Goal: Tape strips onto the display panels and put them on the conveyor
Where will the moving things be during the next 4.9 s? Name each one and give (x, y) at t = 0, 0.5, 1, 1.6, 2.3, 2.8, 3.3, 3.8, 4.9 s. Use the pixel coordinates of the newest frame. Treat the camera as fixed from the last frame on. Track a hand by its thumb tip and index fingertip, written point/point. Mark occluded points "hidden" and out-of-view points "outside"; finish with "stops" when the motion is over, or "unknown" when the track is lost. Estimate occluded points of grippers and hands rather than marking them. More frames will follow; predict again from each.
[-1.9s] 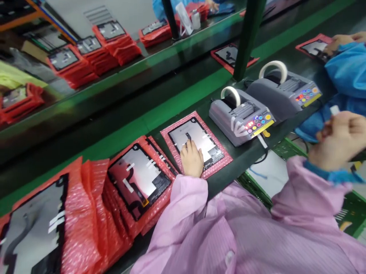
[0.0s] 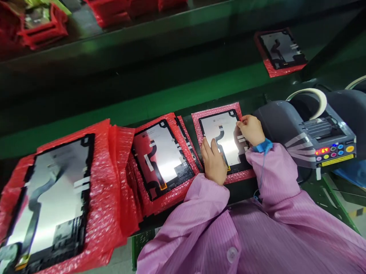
display panel on red bubble sleeve: (224, 142) (226, 134) (166, 153) (162, 157) stops
display panel on red bubble sleeve: (281, 49) (281, 49) (281, 49) (281, 49) (239, 74) (218, 99) (233, 139) (227, 142) (225, 144)
long white tape strip: hidden (201, 150) (149, 158) (149, 162) stops
short white tape strip: (221, 124) (215, 114) (154, 138) (153, 143) stops
long white tape strip: hidden hidden (321, 173) (321, 173) (321, 173) (321, 173) (321, 173) (321, 173) (212, 150)
left hand: (218, 153)/(214, 140) (210, 171)/(185, 150) (152, 179)/(140, 171) (150, 185)/(141, 175) (197, 121)/(195, 115) (217, 100)/(215, 102) (220, 151)/(221, 154) (216, 169)/(210, 154) (214, 170)/(213, 154)
right hand: (236, 124)/(238, 123) (238, 107)/(247, 97) (167, 136)/(173, 130) (228, 88)/(238, 78) (231, 92)/(227, 93) (231, 119)/(232, 113) (262, 150)/(256, 145) (247, 155)/(245, 148) (215, 143)/(220, 144)

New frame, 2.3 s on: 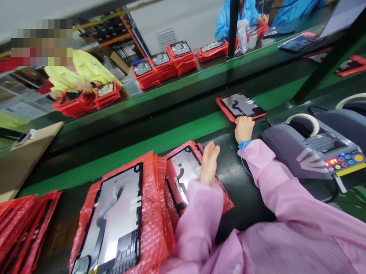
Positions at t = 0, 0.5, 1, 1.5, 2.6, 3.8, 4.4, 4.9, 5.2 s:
display panel on red bubble sleeve: (241, 106) (236, 127) (258, 164) (246, 165) (241, 163) stops
long white tape strip: (340, 185) (340, 185) (340, 185) (340, 185) (231, 170) (229, 170) hidden hidden hidden
short white tape strip: hidden hidden hidden hidden hidden hidden hidden outside (258, 154)
left hand: (216, 146)/(214, 142) (228, 129)/(227, 129) (239, 170)/(239, 173) (237, 188)/(229, 174) (235, 189)/(232, 174) (240, 184)/(236, 172) (248, 172)/(242, 162) (250, 170)/(242, 159) (249, 169)/(241, 159)
right hand: (238, 121)/(235, 121) (242, 142)/(242, 137) (275, 165)/(270, 162) (264, 172)/(260, 166) (233, 164)/(237, 164) (228, 163)/(230, 160) (352, 186)/(342, 181) outside (257, 159)/(259, 163)

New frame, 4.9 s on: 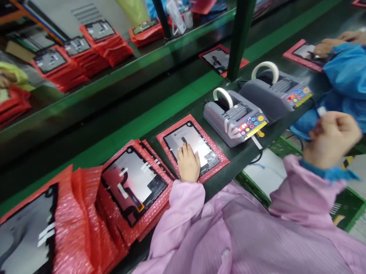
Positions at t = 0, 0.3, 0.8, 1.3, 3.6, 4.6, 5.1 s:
display panel on red bubble sleeve: (192, 148) (192, 148) (192, 148) (192, 148) (130, 157) (126, 184) (126, 184)
display panel on red bubble sleeve: (222, 60) (222, 60) (222, 60) (222, 60) (222, 60) (222, 60) (173, 82)
short white tape strip: (322, 111) (190, 135) (186, 138) (186, 138) (117, 143) (123, 171) (123, 171)
left hand: (196, 152)/(189, 144) (196, 151)/(189, 144) (194, 152)/(189, 144) (193, 151)/(189, 144) (109, 197)/(120, 186) (141, 227)/(118, 229) (144, 152)/(150, 147)
right hand: (322, 111)/(310, 122) (188, 140)/(190, 144) (185, 137)/(186, 140) (185, 138)/(187, 140) (116, 135)/(125, 137) (168, 119)/(172, 105) (173, 96)/(174, 98)

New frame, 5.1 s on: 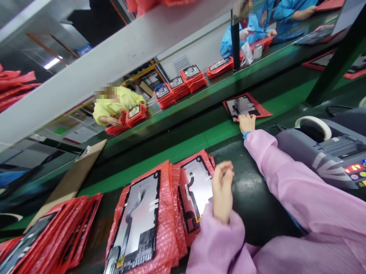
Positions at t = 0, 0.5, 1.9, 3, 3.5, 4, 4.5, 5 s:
display panel on red bubble sleeve: (242, 107) (245, 130) (249, 172) stops
long white tape strip: hidden outside hidden (236, 179) (236, 178) hidden hidden hidden
short white tape strip: hidden hidden hidden hidden hidden outside (321, 188) (240, 159)
left hand: (226, 167)/(229, 163) (226, 132)/(227, 133) (252, 199)/(244, 184) (253, 199)/(250, 185) (252, 198)/(250, 187) (256, 178)/(247, 166) stops
right hand: (239, 118)/(238, 120) (243, 144)/(244, 141) unknown

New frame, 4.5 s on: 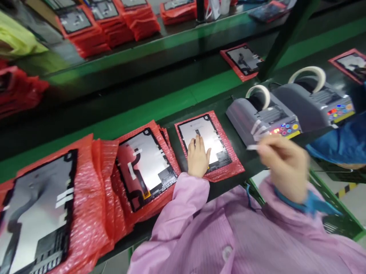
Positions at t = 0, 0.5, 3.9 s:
short white tape strip: (252, 147) (199, 131) (133, 152)
left hand: (209, 148)/(201, 137) (208, 147)/(201, 137) (146, 193)/(141, 183)
right hand: (259, 141)/(258, 144) (199, 131)/(201, 134) unknown

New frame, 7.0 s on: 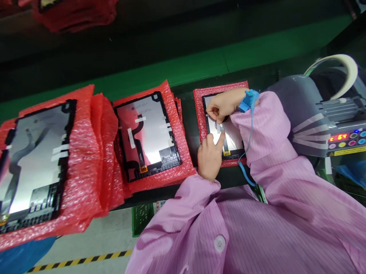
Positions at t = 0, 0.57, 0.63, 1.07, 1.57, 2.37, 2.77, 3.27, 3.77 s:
display panel on red bubble sleeve: (226, 126) (226, 126) (226, 126) (226, 126) (226, 126) (226, 126) (226, 126) (227, 126) (247, 118)
long white tape strip: (214, 129) (212, 128) (212, 128) hidden hidden hidden hidden (218, 128) (221, 125)
short white tape strip: hidden hidden hidden hidden outside (227, 107) (226, 107) (227, 106) (239, 103)
left hand: (215, 144)/(222, 134) (217, 145)/(224, 133) (217, 146)/(223, 135) (230, 135)/(229, 127) (233, 131)/(230, 119) (231, 130)/(228, 118) (231, 130)/(229, 117) (217, 135)/(212, 122) (215, 144)/(193, 128)

